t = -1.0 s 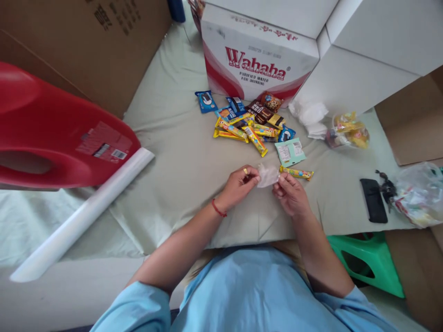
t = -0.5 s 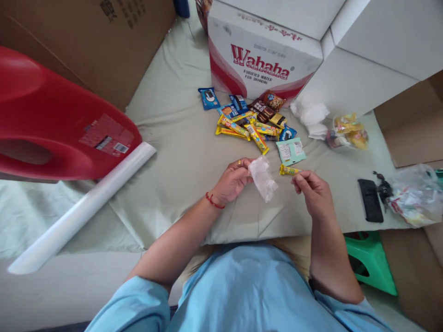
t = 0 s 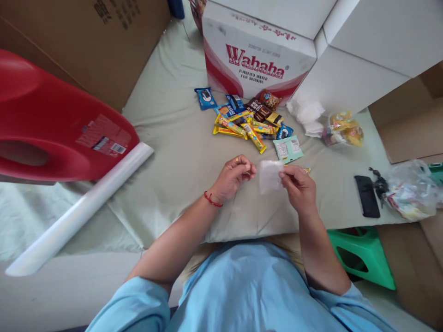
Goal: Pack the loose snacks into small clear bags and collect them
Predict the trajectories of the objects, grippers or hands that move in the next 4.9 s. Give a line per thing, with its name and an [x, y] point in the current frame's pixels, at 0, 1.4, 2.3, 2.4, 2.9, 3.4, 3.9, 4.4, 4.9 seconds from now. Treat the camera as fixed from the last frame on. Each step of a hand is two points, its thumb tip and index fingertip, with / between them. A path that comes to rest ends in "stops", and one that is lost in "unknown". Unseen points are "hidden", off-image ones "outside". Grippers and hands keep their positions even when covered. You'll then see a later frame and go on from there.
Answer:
clear plastic bag: [271, 176] [270, 179] [267, 180] [268, 180] [267, 182] [259, 193] [260, 203] [246, 199] [257, 198]
left hand: [253, 166]/[248, 168] [251, 162]/[245, 164] [234, 142]/[232, 150] [237, 144]/[234, 153] [257, 203]/[262, 197] [239, 185]/[235, 172] [231, 170]/[227, 175] [201, 192]/[198, 181] [234, 187]/[235, 170]
right hand: [281, 174]/[279, 174] [280, 180]/[283, 168] [301, 180]/[301, 179] [302, 179]/[302, 177] [301, 179]/[305, 157] [275, 206]/[267, 209] [288, 223]/[277, 225] [289, 206]/[278, 209] [311, 211]/[299, 209]

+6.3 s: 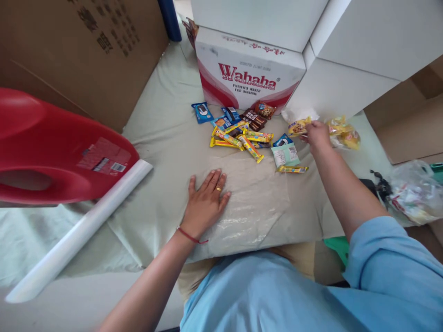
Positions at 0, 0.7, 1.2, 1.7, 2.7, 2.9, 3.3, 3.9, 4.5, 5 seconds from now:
yellow snack packet: [300, 126] [287, 140] [285, 150] [315, 160] [254, 208] [243, 208] [247, 191] [237, 202] [241, 198] [244, 194]
blue snack packet: [282, 141] [282, 141] [284, 142] [319, 155] [249, 198] [248, 201] [248, 202] [243, 200] [239, 202] [246, 203]
right hand: [306, 119]/[301, 124] [290, 130]/[286, 124] [284, 157]/[283, 150] [311, 166]/[315, 156] [254, 216]/[248, 198] [251, 206]/[243, 188] [249, 207]/[248, 192] [248, 205]/[241, 188] [241, 205]/[232, 193] [262, 236]/[260, 207]

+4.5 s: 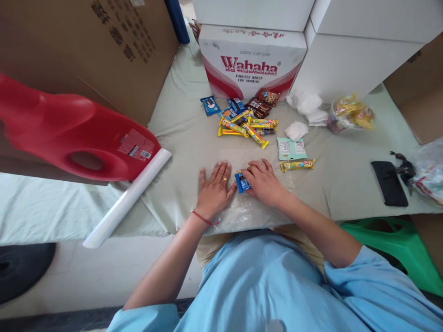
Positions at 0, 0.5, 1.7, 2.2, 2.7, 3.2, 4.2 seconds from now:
clear plastic bag: [246, 203] [246, 203] [249, 186] [249, 180] [246, 176] [237, 176] [242, 172]
left hand: [234, 183]/[232, 165] [220, 186]/[224, 168] [220, 196]/[224, 199] [225, 197]/[226, 186] [217, 176]/[218, 184] [212, 172]/[214, 186] [245, 184]/[252, 179]
right hand: [247, 186]/[238, 175] [265, 211]/[261, 185] [269, 170]/[273, 175] [268, 165]/[271, 169] [273, 165]/[273, 168] [239, 175]/[239, 178] [252, 159]/[252, 155]

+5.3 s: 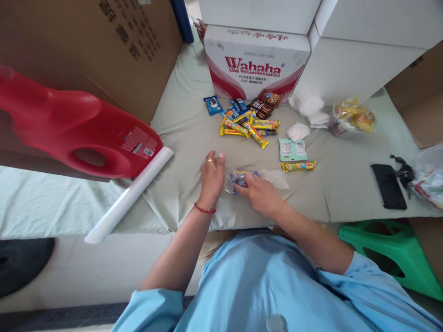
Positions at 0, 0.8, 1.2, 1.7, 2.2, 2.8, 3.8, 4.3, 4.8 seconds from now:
clear plastic bag: [256, 180] [254, 181] [256, 189] [253, 189] [241, 176] [249, 167] [340, 145] [350, 124] [360, 103]
blue snack packet: [241, 181] [242, 185] [244, 176] [242, 176] [238, 175] [242, 169] [338, 140] hidden hidden
right hand: [242, 191]/[234, 188] [247, 186]/[239, 183] [265, 179]/[263, 172] [264, 203]/[265, 200] [245, 167]/[244, 166] [238, 180]/[235, 179] [356, 136]/[353, 135] unknown

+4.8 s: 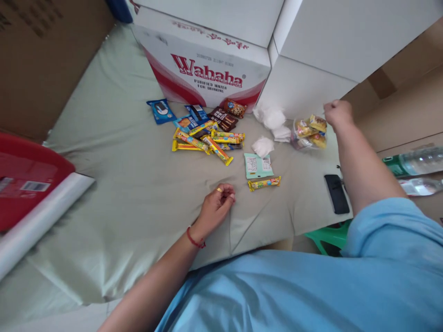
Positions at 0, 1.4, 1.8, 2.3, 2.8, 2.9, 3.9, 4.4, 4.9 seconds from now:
clear plastic bag: [262, 147] [245, 171] [245, 186] [219, 172] [222, 192] [226, 199] [232, 192] [228, 179] [238, 180]
folded clear plastic bag: hidden [249, 176] [243, 191] [258, 202] [214, 165] [217, 161] [263, 132] stops
left hand: [236, 196]/[234, 192] [233, 195]/[226, 177] [239, 198]/[238, 193] [225, 185]/[216, 174] [225, 195]/[221, 195] [225, 200]/[218, 197] [219, 186]/[211, 184] [222, 182]/[221, 194] [217, 199]/[211, 190]

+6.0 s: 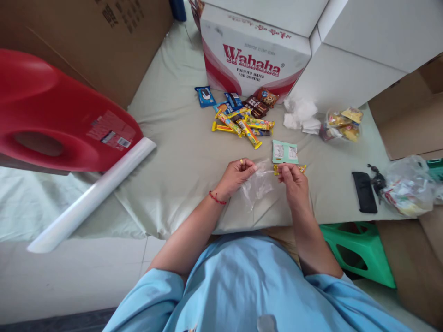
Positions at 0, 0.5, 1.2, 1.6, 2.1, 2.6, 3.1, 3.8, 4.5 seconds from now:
clear plastic bag: [259, 184] [256, 185] [280, 186] [261, 178] [268, 189] [270, 188] [268, 188] [267, 202] [296, 194]
left hand: [262, 167]/[253, 172] [261, 168]/[253, 172] [258, 172]/[249, 173] [210, 170]/[202, 164] [230, 193]/[224, 190] [228, 198]/[224, 195] [228, 198]/[226, 196] [260, 207]/[261, 225] [285, 187]/[284, 194]
right hand: [279, 168]/[276, 168] [269, 174]/[272, 162] [316, 159]/[319, 162] [296, 162]/[299, 163] [305, 181]/[306, 183] [273, 200]/[272, 193] [268, 194]/[267, 197] [287, 178]/[287, 184] [294, 185]/[303, 192]

